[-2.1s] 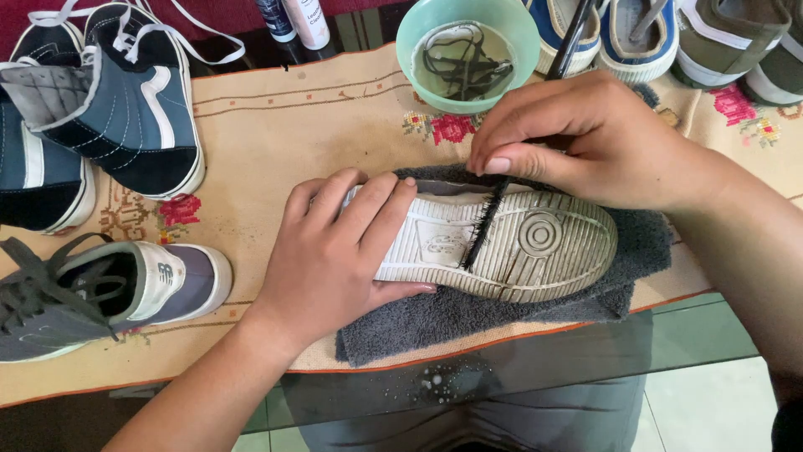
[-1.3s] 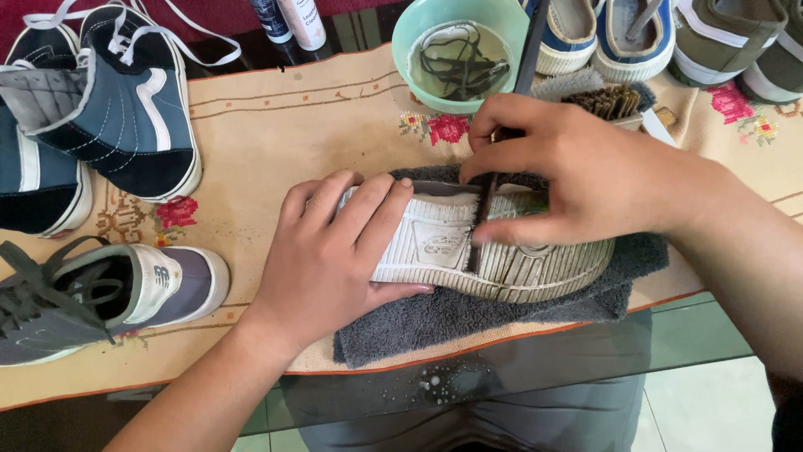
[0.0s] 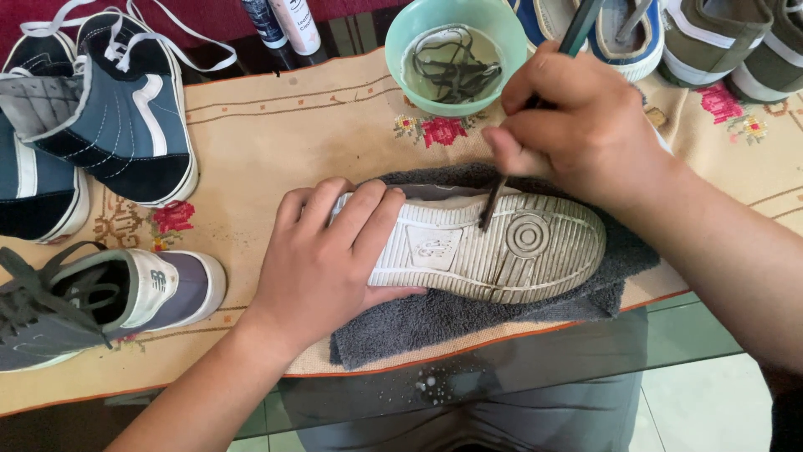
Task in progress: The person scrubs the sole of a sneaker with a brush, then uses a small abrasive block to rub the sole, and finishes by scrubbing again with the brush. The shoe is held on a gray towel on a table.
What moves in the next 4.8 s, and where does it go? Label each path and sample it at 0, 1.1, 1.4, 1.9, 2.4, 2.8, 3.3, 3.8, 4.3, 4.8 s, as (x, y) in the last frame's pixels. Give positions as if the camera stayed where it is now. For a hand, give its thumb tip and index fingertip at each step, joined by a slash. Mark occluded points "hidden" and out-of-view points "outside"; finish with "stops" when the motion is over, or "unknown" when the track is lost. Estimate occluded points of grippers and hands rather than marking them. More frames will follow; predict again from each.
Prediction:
thin black long-handled brush: (540, 100) (529, 120) (525, 124) (540, 99) (542, 87) (515, 107) (519, 97) (535, 88) (526, 122) (528, 120)
left hand: (428, 292)/(392, 195) (475, 300)/(418, 206) (475, 300)/(419, 204) (477, 299)/(420, 205) stops
right hand: (488, 136)/(513, 135) (462, 203)/(514, 168) (458, 200)/(507, 178) (477, 138)/(533, 136) (475, 128)/(531, 119) (452, 186)/(493, 168) (453, 181)/(508, 160) (469, 134)/(532, 131) (457, 201)/(512, 176) (454, 206)/(510, 170)

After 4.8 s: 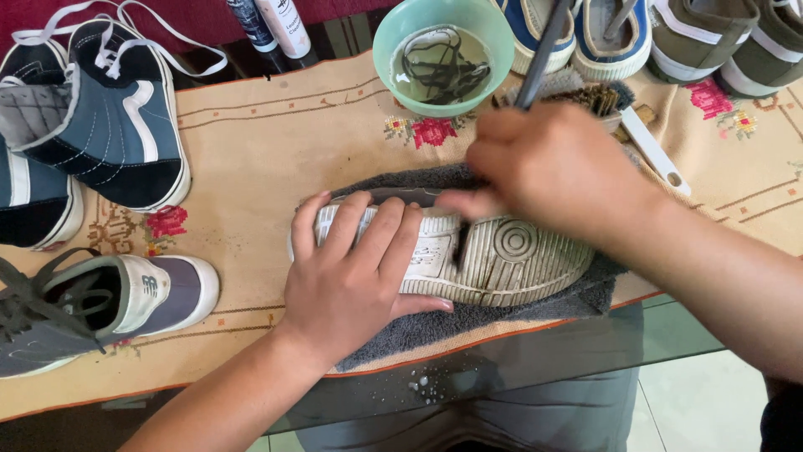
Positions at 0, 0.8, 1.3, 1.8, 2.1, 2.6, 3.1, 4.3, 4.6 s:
thin black long-handled brush: (514, 119) (516, 96) (492, 151) (509, 126) (516, 121) (497, 155) (542, 120) (554, 102) (544, 109)
right hand: (443, 206)/(499, 170) (443, 155)/(510, 123) (427, 287)/(485, 197) (428, 265)/(482, 179) (431, 260)/(488, 169) (432, 294)/(480, 210) (470, 258)/(518, 166) (479, 219)/(541, 131) (481, 230)/(529, 140)

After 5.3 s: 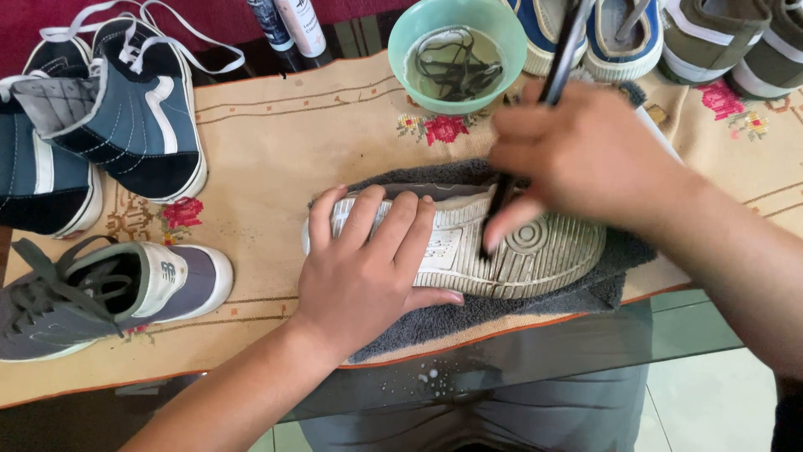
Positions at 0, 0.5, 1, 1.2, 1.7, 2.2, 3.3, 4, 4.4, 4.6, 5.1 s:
gray sneaker with white sole and no laces: (455, 242) (455, 241) (455, 241) (453, 240) (444, 240) (448, 239) (445, 239) (445, 239) (446, 241) (438, 238) (448, 237)
thin black long-handled brush: (540, 119) (560, 95) (521, 129) (537, 120) (505, 185) (525, 148) (520, 173) (509, 170) (527, 134) (494, 187) (524, 156)
left hand: (471, 297)/(421, 204) (471, 297)/(419, 204) (475, 296)/(422, 202) (468, 296)/(418, 201) (468, 292)/(420, 199) (467, 295)/(417, 198) (434, 288)/(419, 198) (450, 293)/(418, 196) (458, 298)/(417, 197) (447, 270)/(418, 194) (445, 296)/(416, 193)
right hand: (486, 250)/(526, 168) (485, 212)/(546, 135) (481, 265)/(513, 182) (468, 252)/(512, 162) (452, 326)/(484, 227) (460, 288)/(500, 186) (450, 311)/(490, 212) (441, 296)/(481, 206) (441, 253)/(498, 166) (432, 323)/(470, 231) (451, 279)/(499, 194)

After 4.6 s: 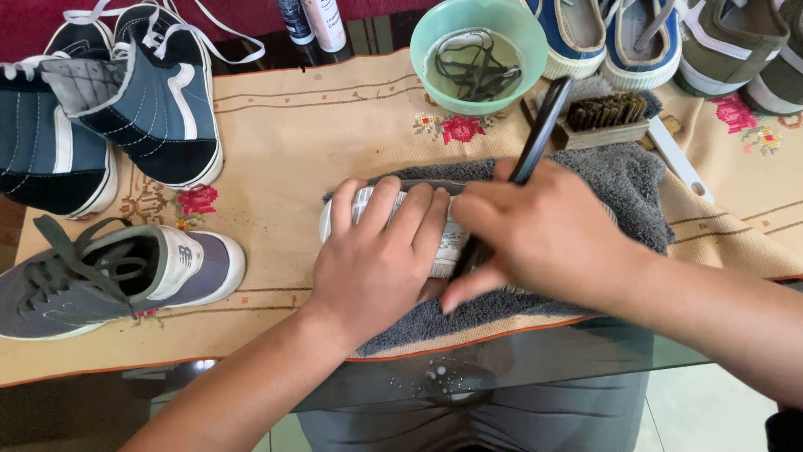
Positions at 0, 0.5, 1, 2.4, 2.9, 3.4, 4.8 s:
gray sneaker with white sole and no laces: (454, 235) (464, 234) (463, 233) (464, 235) (466, 230) (463, 234) (470, 230)
thin black long-handled brush: (513, 186) (544, 156) (531, 158) (536, 174) (569, 138) (536, 172) (553, 143)
left hand: (461, 267)/(437, 190) (457, 293)/(436, 189) (463, 295)/(436, 187) (452, 283)/(436, 187) (470, 290)/(436, 186) (461, 272)/(438, 186) (475, 291)/(435, 187)
right hand: (446, 318)/(487, 229) (466, 276)/(517, 193) (456, 283)/(504, 192) (456, 292)/(510, 209) (476, 247)/(543, 166) (451, 290)/(505, 209) (451, 253)/(520, 176)

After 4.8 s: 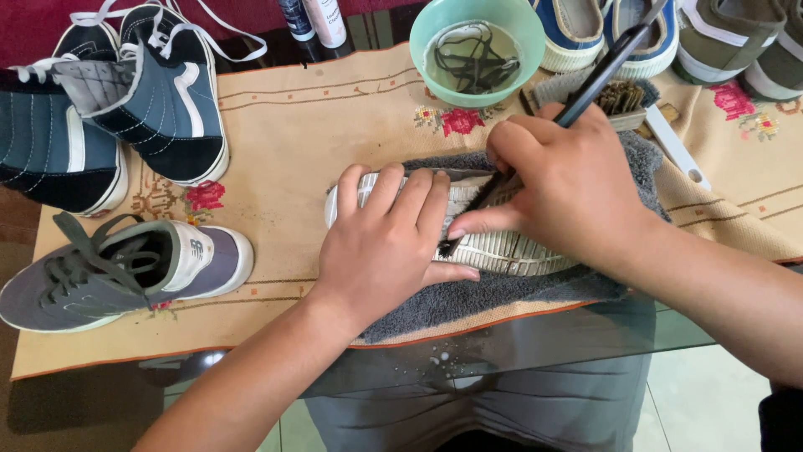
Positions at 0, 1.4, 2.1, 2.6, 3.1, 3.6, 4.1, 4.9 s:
thin black long-handled brush: (548, 134) (587, 112) (570, 124) (567, 110) (547, 140) (630, 46) (577, 98) (538, 105)
left hand: (475, 280)/(435, 179) (475, 279)/(435, 177) (474, 280)/(434, 179) (474, 280)/(436, 179) (474, 279)/(434, 179) (479, 275)/(437, 176) (474, 274)/(439, 176) (464, 338)/(398, 309)
right hand: (451, 243)/(517, 167) (494, 229)/(564, 142) (488, 257)/(532, 169) (484, 222)/(537, 142) (473, 255)/(513, 175) (591, 78)/(614, 45) (554, 115)/(542, 103) (609, 166)/(660, 168)

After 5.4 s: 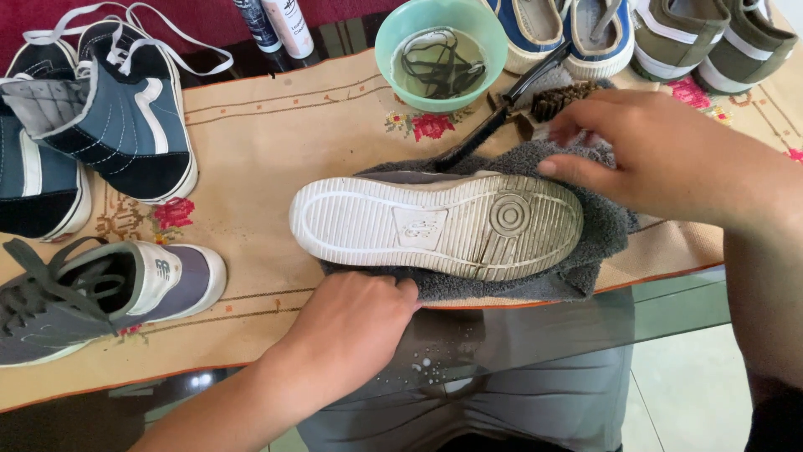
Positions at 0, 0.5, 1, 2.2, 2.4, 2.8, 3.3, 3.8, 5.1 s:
gray sneaker with white sole and no laces: (437, 226) (436, 233) (461, 127) (426, 110) (413, 121) (394, 137) (458, 136) (472, 227) (414, 210)
gray towel: (479, 282) (484, 292) (463, 252) (475, 218) (475, 218) (482, 217) (449, 248) (465, 292) (465, 292)
left hand: (380, 306)/(386, 317) (395, 304)/(365, 315) (375, 236)/(384, 215) (337, 226)/(429, 166) (331, 222)/(435, 164) (307, 207)/(433, 170) (304, 212)/(391, 181) (405, 310)/(347, 209) (426, 260)/(418, 176)
right hand: (547, 172)/(556, 142) (461, 216)/(459, 218) (543, 147)/(482, 108) (448, 217)/(485, 160) (439, 232)/(475, 184) (433, 254)/(469, 217) (518, 172)/(509, 128) (508, 172)/(452, 183) (572, 195)/(576, 172)

